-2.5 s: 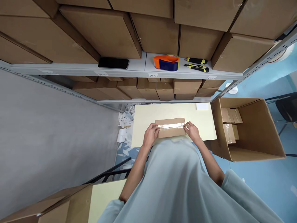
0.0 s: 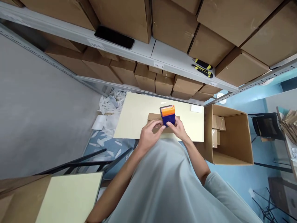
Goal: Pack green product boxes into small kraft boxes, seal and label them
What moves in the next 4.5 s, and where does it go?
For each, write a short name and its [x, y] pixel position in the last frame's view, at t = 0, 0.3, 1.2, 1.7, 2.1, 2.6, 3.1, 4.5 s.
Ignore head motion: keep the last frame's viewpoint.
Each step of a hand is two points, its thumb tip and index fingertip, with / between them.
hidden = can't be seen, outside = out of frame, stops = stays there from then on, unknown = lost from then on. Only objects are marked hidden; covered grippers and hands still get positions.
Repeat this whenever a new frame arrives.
orange and blue tape dispenser: [168, 115] [164, 122] [171, 131] [174, 122] [171, 122] [168, 122] stops
left hand: [164, 125]/[162, 122] [155, 118]/[153, 113] [142, 116]/[141, 118] [147, 119]/[145, 122] [145, 120]/[145, 121] [144, 120]/[144, 121] [147, 122]/[147, 122] [148, 118]/[147, 117]
right hand: [166, 122]/[166, 119] [164, 133]/[166, 127] [171, 137]/[174, 136] [174, 125]/[178, 124] [170, 124]/[175, 124] [166, 124]/[172, 123] stops

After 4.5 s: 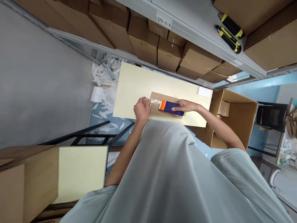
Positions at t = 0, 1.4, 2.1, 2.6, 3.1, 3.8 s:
small kraft box with white label: [166, 106] [166, 105] [167, 105] [168, 105] [170, 105] [177, 111]
orange and blue tape dispenser: [172, 107] [178, 108] [203, 114] [203, 114] [195, 113] [206, 78]
left hand: [149, 99]/[147, 98] [153, 100]/[150, 97] [154, 102]/[150, 97] [155, 102]/[151, 97] [157, 100]/[153, 100] [197, 84]/[202, 76]
right hand: [170, 111]/[176, 111] [174, 112]/[181, 113] [204, 118]/[204, 117] [202, 117]/[204, 116] [191, 116]/[191, 115] [205, 89]/[204, 84]

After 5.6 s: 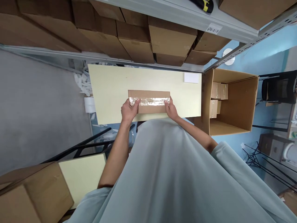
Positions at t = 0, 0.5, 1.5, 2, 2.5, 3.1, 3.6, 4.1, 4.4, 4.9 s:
small kraft box with white label: [149, 102] [147, 104] [147, 106] [148, 105] [144, 95] [145, 101] [134, 97] [131, 94] stops
orange and blue tape dispenser: hidden hidden outside outside outside outside outside outside outside [101, 43]
left hand: [139, 99]/[136, 102] [130, 101]/[130, 100] [125, 97]/[131, 89] [133, 110]/[132, 110] [128, 107]/[129, 106] [131, 114]/[132, 114] [119, 109]/[117, 101] [92, 36]/[92, 14] [71, 14]/outside [92, 75]/[95, 70]

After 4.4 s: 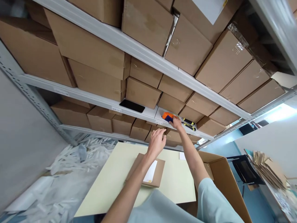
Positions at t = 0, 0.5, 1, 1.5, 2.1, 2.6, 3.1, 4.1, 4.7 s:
small kraft box with white label: [146, 170] [146, 170] [146, 170] [146, 170] [146, 170] [146, 170] [146, 170] hidden [153, 164]
orange and blue tape dispenser: [169, 118] [170, 142] [178, 160] [183, 174] [179, 185] [179, 191] [171, 183] [173, 180] [162, 191]
left hand: [164, 135]/[167, 130] [162, 153]/[163, 151] [174, 172]/[175, 169] [186, 169]/[183, 166] [180, 188]/[179, 190] [156, 209]/[156, 211] [148, 191]/[149, 191] unknown
right hand: [170, 122]/[172, 118] [166, 149]/[166, 147] [177, 167]/[173, 167] [186, 182]/[183, 178] [184, 197]/[181, 190] [182, 201]/[184, 195] [172, 190]/[173, 182] [172, 189]/[174, 185] [163, 198]/[163, 194]

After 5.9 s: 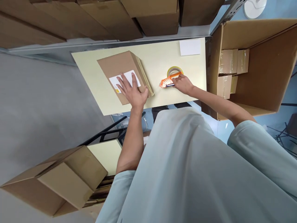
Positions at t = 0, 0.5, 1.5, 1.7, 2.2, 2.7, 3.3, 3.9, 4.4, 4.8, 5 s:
small kraft box with white label: [125, 77] [133, 86] [132, 87] [131, 86] [129, 84] [129, 80] [131, 80] [132, 83] [127, 87] stops
orange and blue tape dispenser: [172, 78] [163, 95] [186, 94] [184, 81] [170, 79] [166, 93] [191, 80] [167, 74] [170, 72] [172, 70] [172, 71]
left hand: [150, 88]/[134, 73] [139, 85]/[120, 75] [146, 73]/[124, 61] [148, 76]/[126, 63] [155, 87]/[143, 68] [157, 85]/[153, 80] [156, 89]/[156, 86] [159, 89]/[160, 89] [156, 89]/[158, 88] stops
right hand: [172, 82]/[173, 81] [167, 98]/[164, 98] [186, 97]/[186, 97] [185, 87]/[186, 84] [173, 84]/[173, 80] [169, 97]/[167, 95] [192, 83]/[191, 83] [167, 82]/[166, 79] unknown

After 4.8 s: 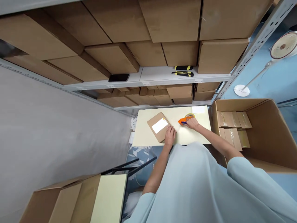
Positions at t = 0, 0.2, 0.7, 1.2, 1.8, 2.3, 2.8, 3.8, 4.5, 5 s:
orange and blue tape dispenser: [186, 120] [186, 120] [172, 100] [155, 72] hidden hidden hidden hidden hidden [158, 75]
left hand: [175, 131]/[176, 131] [175, 130]/[176, 131] [172, 121]/[171, 115] [158, 88]/[154, 74] [164, 135]/[159, 130] [164, 136]/[161, 132] [165, 135]/[161, 132] [165, 135]/[162, 131] [167, 135]/[164, 131] [161, 125]/[159, 121]
right hand: [185, 125]/[188, 122] [184, 123]/[186, 122] [172, 103]/[175, 98] [157, 76]/[157, 74] [179, 116]/[180, 115] [173, 128]/[177, 126] [175, 125]/[176, 124] [173, 122]/[173, 121] [169, 123]/[168, 126] [180, 127]/[178, 130]

